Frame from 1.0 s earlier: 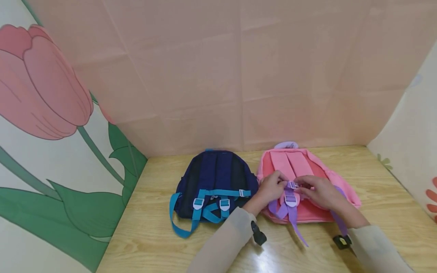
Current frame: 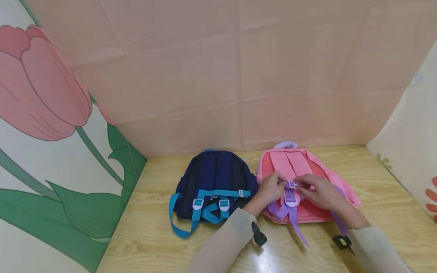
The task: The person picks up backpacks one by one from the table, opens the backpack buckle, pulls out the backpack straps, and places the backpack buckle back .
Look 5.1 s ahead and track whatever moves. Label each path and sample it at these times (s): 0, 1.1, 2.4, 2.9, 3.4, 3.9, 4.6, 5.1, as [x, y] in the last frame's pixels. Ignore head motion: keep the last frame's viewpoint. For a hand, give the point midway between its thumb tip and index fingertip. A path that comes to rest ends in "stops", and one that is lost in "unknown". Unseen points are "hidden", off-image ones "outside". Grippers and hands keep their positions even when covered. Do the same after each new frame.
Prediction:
left hand: [294, 182] [300, 185] stops

